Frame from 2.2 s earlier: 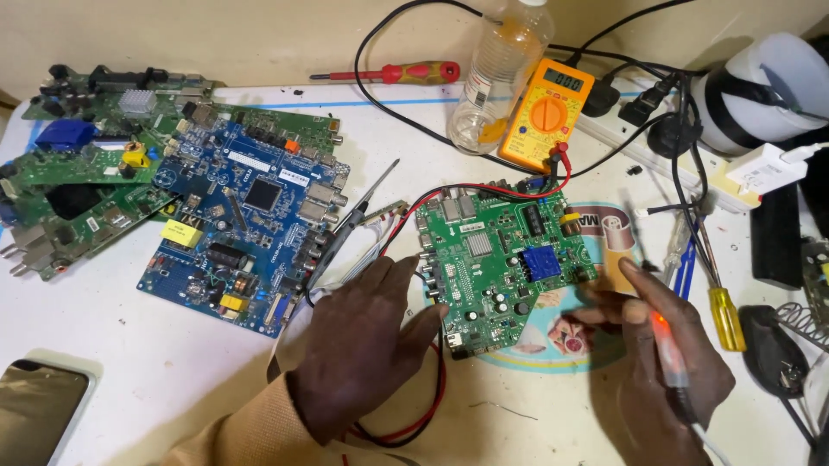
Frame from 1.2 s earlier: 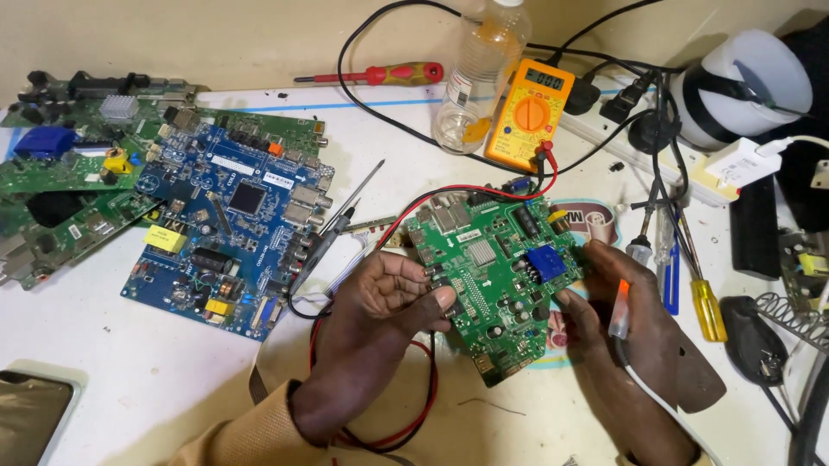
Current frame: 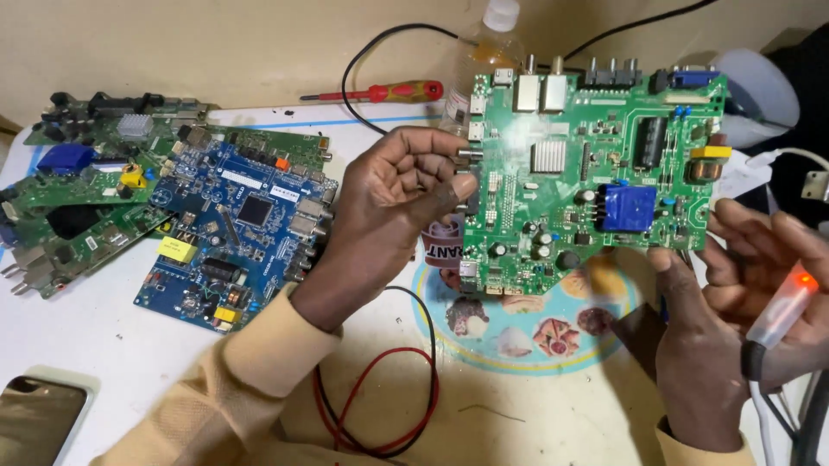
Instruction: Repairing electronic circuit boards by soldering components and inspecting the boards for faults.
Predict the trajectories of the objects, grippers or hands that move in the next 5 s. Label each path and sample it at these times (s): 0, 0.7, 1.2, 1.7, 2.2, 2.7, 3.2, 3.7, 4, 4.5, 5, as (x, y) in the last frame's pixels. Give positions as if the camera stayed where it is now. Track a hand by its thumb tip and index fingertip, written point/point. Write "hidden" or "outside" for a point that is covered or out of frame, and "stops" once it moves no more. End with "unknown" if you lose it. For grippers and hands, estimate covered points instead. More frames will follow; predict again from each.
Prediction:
green circuit board with blue transformer and silver heatsink: (586, 179) (612, 178) (616, 179) (614, 178) (606, 190) (609, 192) (614, 190) (604, 193) (606, 194) (614, 194) (614, 196)
soldering iron with translucent handle: (803, 282) (811, 324) (808, 326) (812, 331) (818, 354) (818, 360) (813, 364) stops
left hand: (472, 186)/(464, 149) (488, 179)/(481, 134) (493, 179)/(486, 129) (492, 176)/(485, 127) (483, 172)/(477, 132) (485, 180)/(482, 135) (483, 179)/(482, 133) (481, 175)/(481, 136) stops
right hand: (666, 245)/(783, 222) (675, 266)/(798, 250) (675, 269)/(794, 255) (677, 274)/(799, 258) (689, 286)/(814, 265) (689, 282)/(775, 261) (684, 281)/(768, 260) (687, 285)/(766, 263) (687, 288)/(819, 267) (681, 287)/(801, 268) (679, 285)/(763, 263)

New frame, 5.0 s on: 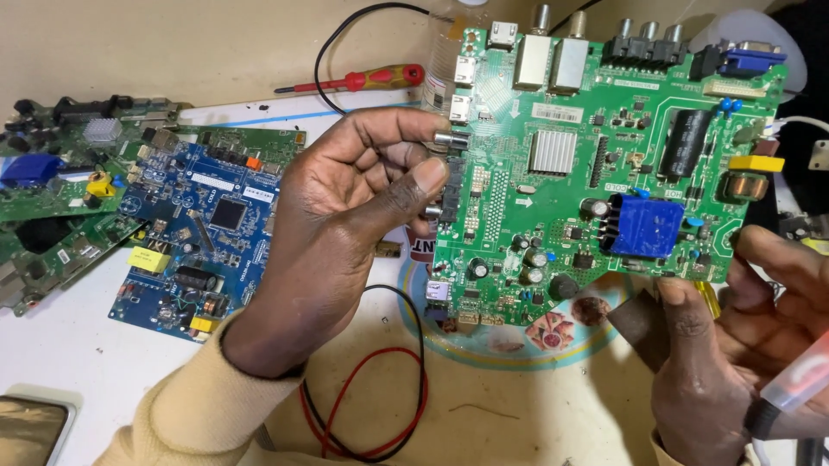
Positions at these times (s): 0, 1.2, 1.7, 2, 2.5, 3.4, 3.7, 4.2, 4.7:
soldering iron with translucent handle: (813, 360) (812, 340) (816, 349) (818, 355) (815, 357) (812, 359) stops
left hand: (439, 173)/(441, 128) (452, 189)/(449, 137) stops
right hand: (669, 273)/(761, 248) (670, 275)/(799, 259) (676, 283)/(814, 268) (672, 280)/(813, 271) (667, 275)/(758, 256) (672, 279)/(778, 259) (674, 279)/(758, 261) (673, 279)/(798, 263) (672, 280)/(758, 257)

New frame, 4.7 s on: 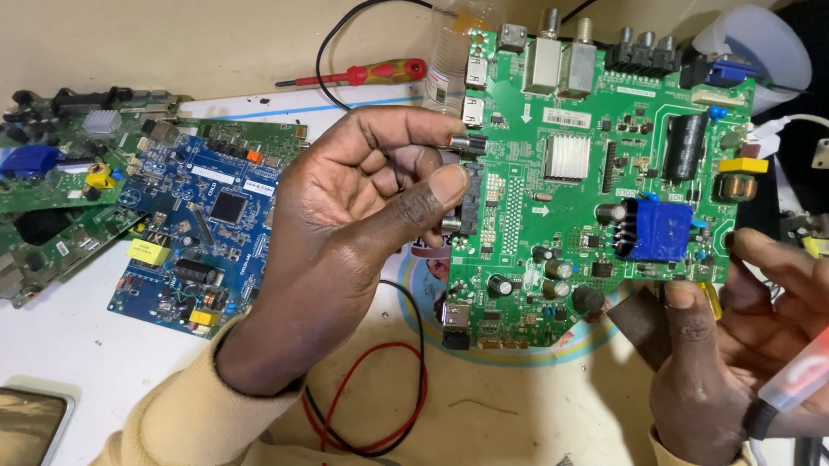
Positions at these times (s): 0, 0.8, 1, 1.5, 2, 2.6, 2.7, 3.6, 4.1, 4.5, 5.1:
green circuit board with blue transformer and silver heatsink: (600, 186) (603, 187) (604, 185) (603, 186) (603, 186) (604, 187) (605, 187) (604, 188) (604, 188) (603, 189) (548, 238)
soldering iron with translucent handle: (813, 362) (809, 372) (806, 373) (807, 376) (808, 379) (807, 380) (806, 379) (805, 383) (805, 381) (806, 384) (759, 289)
left hand: (456, 183)/(455, 132) (455, 181)/(456, 129) (454, 181)/(456, 127) (453, 179)/(457, 129) (452, 178)/(456, 131) (452, 182)/(454, 130) (452, 179)/(455, 131) (452, 181)/(454, 134) (451, 182)/(454, 134) (450, 181)/(454, 134) (461, 237)/(442, 211)
right hand: (675, 277)/(763, 254) (679, 277)/(755, 248) (680, 277)/(758, 247) (683, 278)/(763, 247) (687, 280)/(767, 249) (686, 281)/(765, 252) (684, 282)/(767, 252) (690, 286)/(767, 253) (683, 284)/(767, 255) (685, 288)/(772, 256) (653, 263)/(693, 248)

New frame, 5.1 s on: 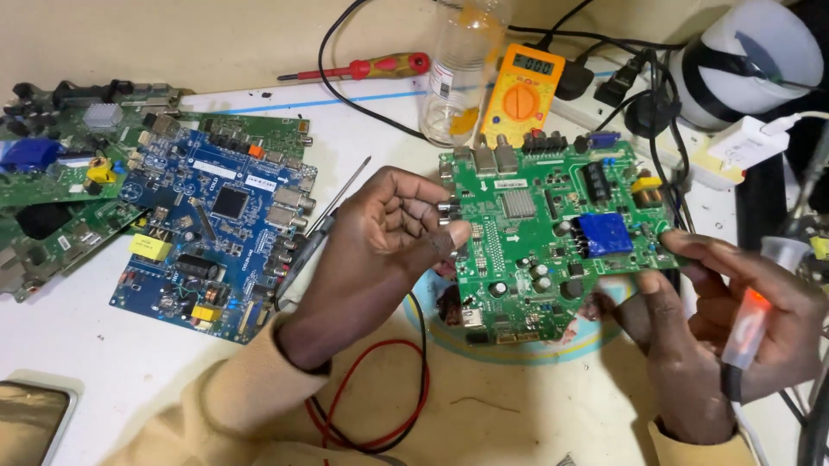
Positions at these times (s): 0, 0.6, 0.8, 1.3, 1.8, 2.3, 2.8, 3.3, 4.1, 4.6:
green circuit board with blue transformer and silver heatsink: (552, 233) (511, 226) (511, 223) (526, 248) (543, 271) (512, 273) (505, 259) (508, 254) stops
soldering iron with translucent handle: (764, 285) (655, 259) (650, 259) (694, 298) (754, 350) (671, 311) (645, 290) (641, 287) (612, 374) (582, 373)
yellow digital multimeter: (522, 100) (522, 100) (515, 99) (536, 120) (566, 137) (569, 129) stops
left hand: (463, 231)/(445, 205) (441, 237)/(431, 210) (439, 230)/(431, 203) (451, 254)/(442, 218) (456, 274)/(452, 245) (438, 270)/(439, 268) (430, 277)/(439, 246) (432, 272)/(432, 248) (441, 329)/(444, 306) (441, 325)/(443, 310)
right hand: (657, 258)/(698, 243) (578, 265)/(603, 242) (575, 268)/(597, 242) (610, 308)/(640, 272) (645, 341)/(667, 316) (590, 306)/(607, 293) (591, 298)/(591, 274) (594, 287)/(584, 282) (639, 389)/(621, 346) (590, 376)/(581, 363)

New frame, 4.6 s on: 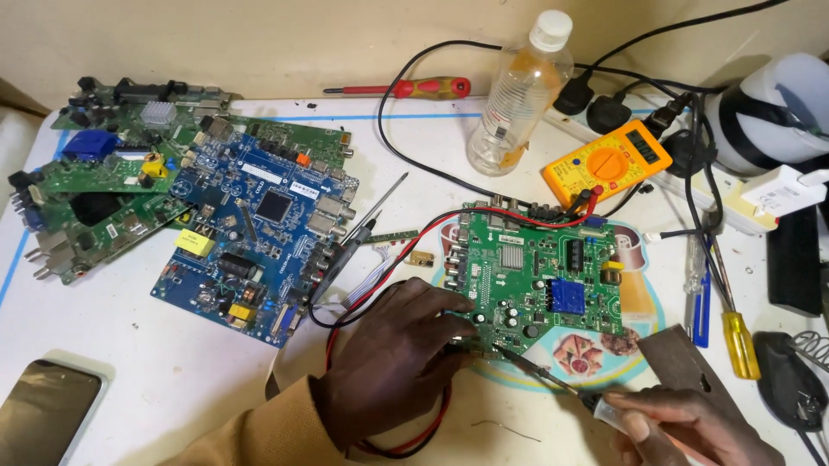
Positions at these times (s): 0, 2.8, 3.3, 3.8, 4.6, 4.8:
soldering iron with translucent handle: (609, 412) hidden hidden hidden (696, 409) (678, 401)
left hand: (473, 350)/(476, 336) (491, 360)/(474, 333) (488, 362)/(467, 332) (479, 368)/(462, 340) (490, 385)/(497, 339) (492, 386)/(498, 343)

